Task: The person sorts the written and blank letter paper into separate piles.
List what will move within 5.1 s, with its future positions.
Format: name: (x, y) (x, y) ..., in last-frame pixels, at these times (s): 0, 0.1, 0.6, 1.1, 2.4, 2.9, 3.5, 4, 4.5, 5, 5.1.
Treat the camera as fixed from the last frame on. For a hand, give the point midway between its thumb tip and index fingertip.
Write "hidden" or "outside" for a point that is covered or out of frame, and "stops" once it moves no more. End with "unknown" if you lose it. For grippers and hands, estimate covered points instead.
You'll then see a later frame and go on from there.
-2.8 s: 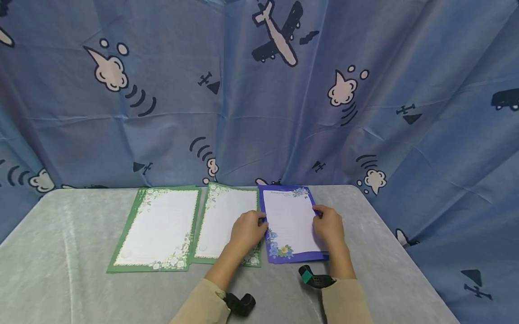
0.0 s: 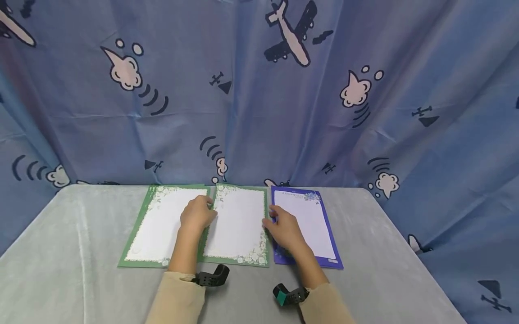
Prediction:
green-bordered floral letter paper: (238, 224) (239, 225) (239, 221) (241, 215) (208, 228) (208, 230) (208, 230) (198, 226) (177, 224) (170, 228) (170, 228)
left hand: (222, 207) (223, 208) (229, 206) (231, 196) (192, 214) (191, 219) (191, 218) (180, 212) (159, 209) (154, 215) (155, 215)
right hand: (275, 212) (275, 213) (275, 215) (275, 211) (245, 216) (244, 218) (244, 218) (237, 215) (216, 210) (208, 217) (208, 217)

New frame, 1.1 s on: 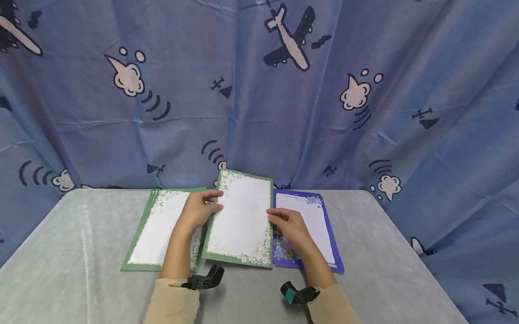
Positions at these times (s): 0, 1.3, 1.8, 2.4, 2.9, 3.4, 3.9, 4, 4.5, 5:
green-bordered floral letter paper: (242, 218) (210, 231) (210, 233) (209, 233) (200, 229) (179, 227) (173, 231) (172, 231) (177, 231) (171, 231)
left hand: (232, 199) (194, 217) (193, 222) (193, 221) (182, 215) (161, 212) (156, 218) stops
right hand: (276, 213) (246, 219) (245, 221) (245, 221) (238, 218) (217, 213) (210, 220) (210, 219) (211, 222) (203, 226)

